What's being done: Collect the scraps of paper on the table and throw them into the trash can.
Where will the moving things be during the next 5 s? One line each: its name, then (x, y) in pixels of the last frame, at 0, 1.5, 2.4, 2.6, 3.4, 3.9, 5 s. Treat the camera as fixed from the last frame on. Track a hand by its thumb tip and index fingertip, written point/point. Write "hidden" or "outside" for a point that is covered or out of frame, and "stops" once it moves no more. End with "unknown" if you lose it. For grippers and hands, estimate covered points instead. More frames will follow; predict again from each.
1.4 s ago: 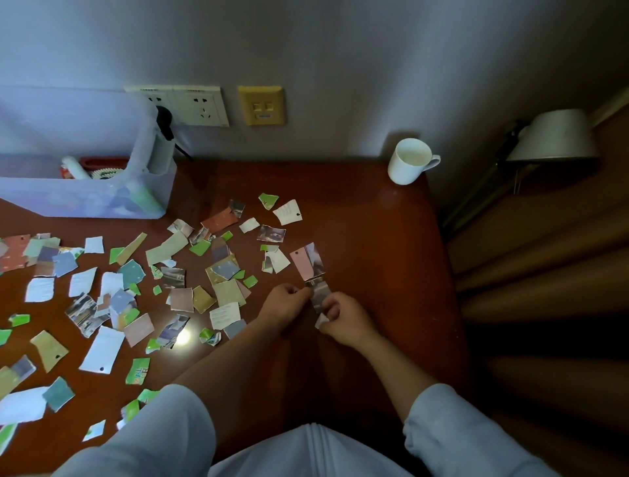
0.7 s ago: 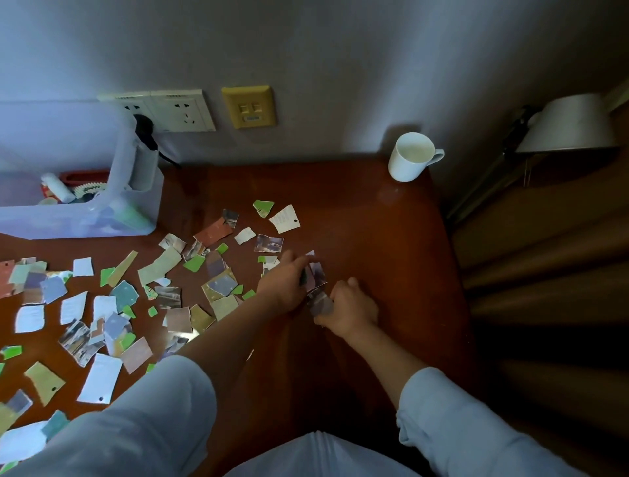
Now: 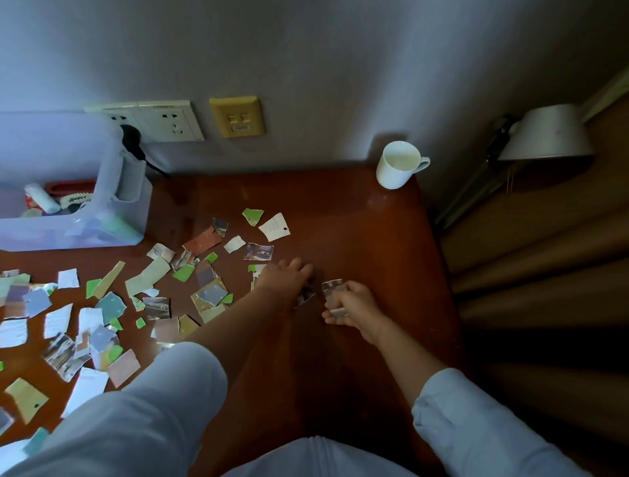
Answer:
bunch of grey, white and green paper scraps: (334, 297) (275, 221) (286, 217) (285, 221) (263, 255) (255, 257) (220, 223)
bunch of pink and dark printed paper scraps: (305, 292) (239, 211) hidden hidden (219, 227) (212, 228) (206, 228)
left hand: (295, 300)/(307, 266) (252, 212)/(249, 212) (249, 231)/(247, 224) (245, 238)/(243, 231) (228, 231)/(224, 237) (209, 233)/(215, 238) (211, 236)/(203, 230)
right hand: (332, 306)/(329, 295) (275, 226)/(268, 210) (276, 224)/(276, 221) (279, 230)/(278, 226) (261, 264)/(262, 251) (253, 261)/(253, 254) (218, 232)/(213, 219)

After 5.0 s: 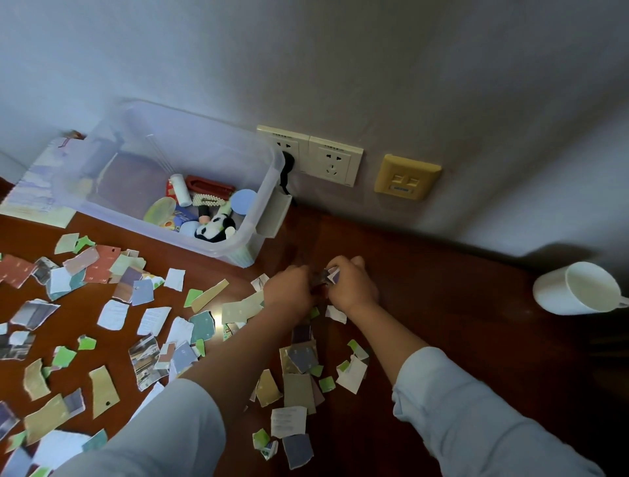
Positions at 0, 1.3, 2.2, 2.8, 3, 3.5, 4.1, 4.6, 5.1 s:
bunch of grey, white and green paper scraps: (332, 276) (337, 309) (367, 340) (363, 343) (367, 346) (373, 342) (350, 355) (203, 428) outside
bunch of pink and dark printed paper scraps: (317, 278) hidden (334, 342) (347, 356) (350, 359) (348, 363) (304, 399) outside outside
left hand: (319, 289)/(312, 277) (307, 309)/(303, 300) (338, 346)/(338, 347) (348, 375)/(338, 345) (349, 379)/(343, 352) (366, 362)/(359, 377) (327, 392)/(322, 415) outside outside
right hand: (327, 286)/(326, 269) (338, 319)/(334, 304) (358, 352)/(361, 346) (362, 355)/(362, 355) (363, 360)/(366, 363) (384, 357)/(373, 353) (355, 388)/(338, 384) (187, 476)/outside outside

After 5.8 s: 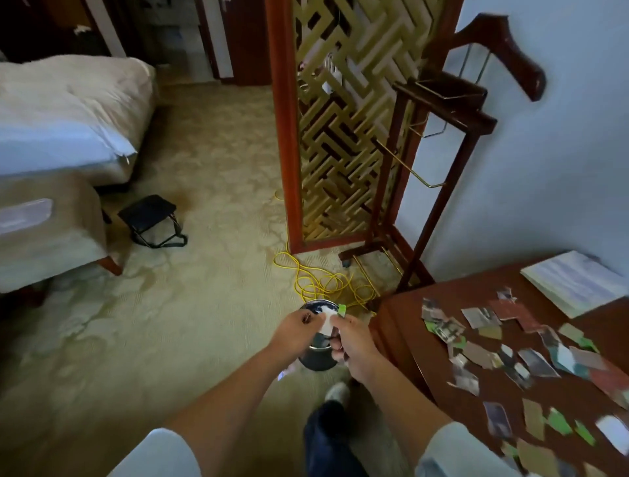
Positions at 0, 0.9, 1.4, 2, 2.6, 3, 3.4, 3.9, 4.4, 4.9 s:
bunch of grey, white and green paper scraps: (330, 320) (318, 336) (316, 336) (316, 336) hidden hidden hidden hidden hidden hidden
left hand: (323, 315)/(312, 331) (314, 284)/(323, 301) (313, 282)/(311, 293) (363, 240)/(361, 237) (509, 334)/(505, 337) outside outside outside outside outside
right hand: (333, 324)/(335, 328) (320, 309)/(322, 317) (324, 298)/(323, 299) (366, 259)/(363, 255) (512, 378)/(512, 369) outside outside outside outside outside

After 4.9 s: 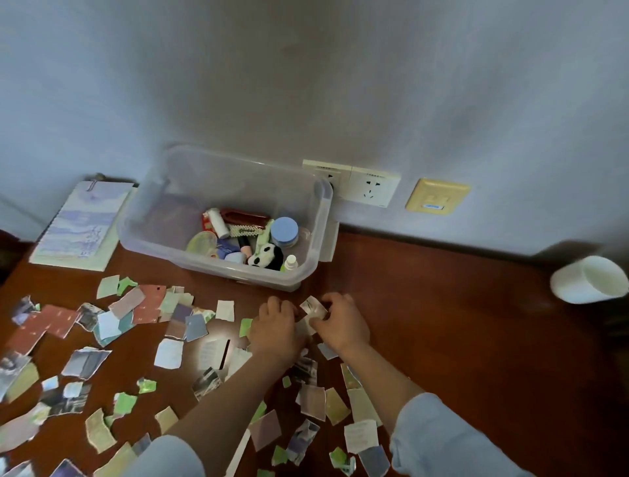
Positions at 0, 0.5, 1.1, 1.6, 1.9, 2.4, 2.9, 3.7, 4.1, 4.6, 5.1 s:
bunch of beige, purple and green paper scraps: (313, 309) (307, 324) (306, 327) (371, 334) (376, 342) (359, 344) (380, 334) (388, 344) (393, 368) (400, 399) (392, 398)
bunch of blue and mixed paper scraps: hidden hidden hidden (338, 342) (339, 346) (326, 317) (333, 322) (343, 329) (352, 349) (363, 374) (367, 368)
left hand: (309, 331)/(294, 311) (301, 327)/(297, 313) (302, 335)/(298, 330) (346, 346)/(340, 326) (340, 344)/(336, 333) (337, 319)/(339, 326) (339, 313)/(342, 322) (354, 333)/(350, 335) (367, 351)/(368, 355) (369, 382)/(359, 355) (368, 374)/(367, 360)
right hand: (312, 317)/(319, 300) (318, 327)/(312, 316) (303, 322)/(313, 331) (370, 334)/(370, 323) (371, 337)/(374, 332) (356, 352)/(353, 338) (378, 334)/(372, 328) (385, 349)/(386, 329) (403, 347)/(400, 369) (391, 402)/(385, 386) (394, 400)/(383, 386)

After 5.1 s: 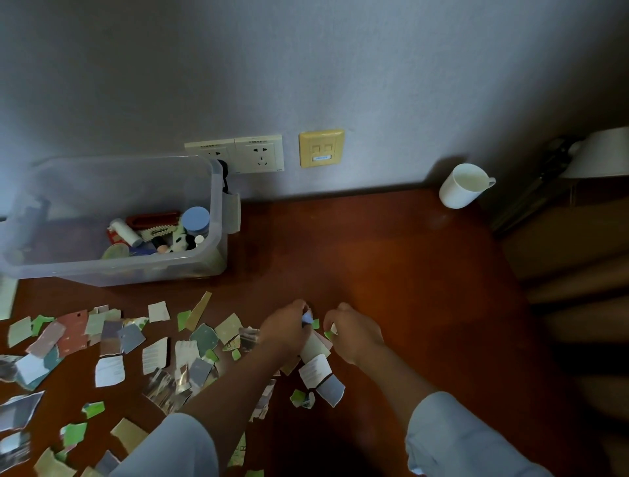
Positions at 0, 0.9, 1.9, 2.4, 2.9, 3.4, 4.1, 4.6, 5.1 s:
bunch of beige, purple and green paper scraps: (332, 330) (333, 331) (350, 319) (348, 319) (345, 319) (337, 324) (318, 341) (320, 326) (327, 329)
bunch of blue and mixed paper scraps: (308, 316) (312, 319) (327, 327) (328, 326) (301, 303) (295, 327) (298, 338) (283, 324) (287, 326)
left hand: (309, 320)/(307, 309) (316, 321)/(313, 317) (333, 326)/(328, 318) (332, 326)/(328, 325) (307, 312)/(313, 313) (301, 335)/(301, 330) (305, 345)/(298, 337) (295, 326)/(290, 315) (295, 327)/(290, 329)
right hand: (336, 333)/(325, 325) (334, 333)/(324, 327) (343, 320)/(347, 308) (343, 320)/(349, 311) (343, 324)/(336, 309) (324, 333)/(329, 331) (306, 341)/(312, 341) (323, 319)/(315, 318) (328, 326)/(318, 317)

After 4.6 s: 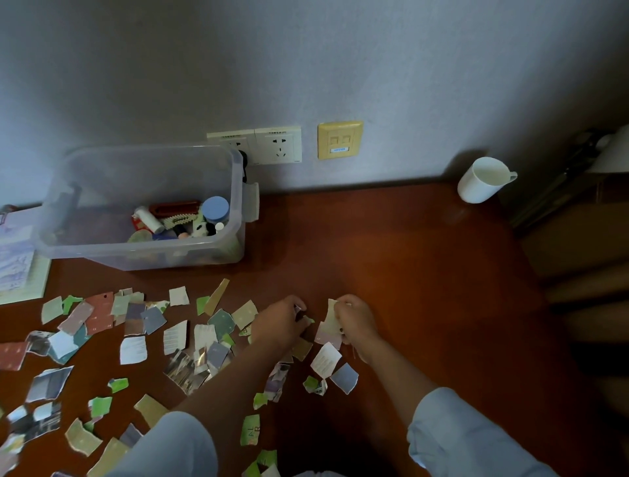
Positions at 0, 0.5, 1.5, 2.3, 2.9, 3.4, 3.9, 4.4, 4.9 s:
bunch of beige, purple and green paper scraps: (334, 316) (341, 319) (353, 366) (353, 365) (363, 383) (325, 385) (357, 360) (348, 332) (335, 333)
bunch of blue and mixed paper scraps: (298, 313) (302, 314) (319, 338) (327, 357) (304, 358) (292, 366) (312, 358) (303, 337) (299, 331)
left hand: (309, 314)/(304, 304) (309, 316)/(305, 317) (323, 325)/(320, 336) (325, 362)/(320, 346) (303, 348)/(310, 359) (297, 370)/(305, 369) (318, 371)/(307, 344) (311, 337)/(308, 347) (304, 329)/(303, 339)
right hand: (337, 309)/(330, 307) (343, 316)/(332, 306) (351, 341)/(353, 345) (347, 361)/(355, 363) (348, 362)/(342, 363) (320, 389)/(317, 381) (342, 368)/(347, 371) (336, 334)/(338, 328) (332, 337)/(336, 327)

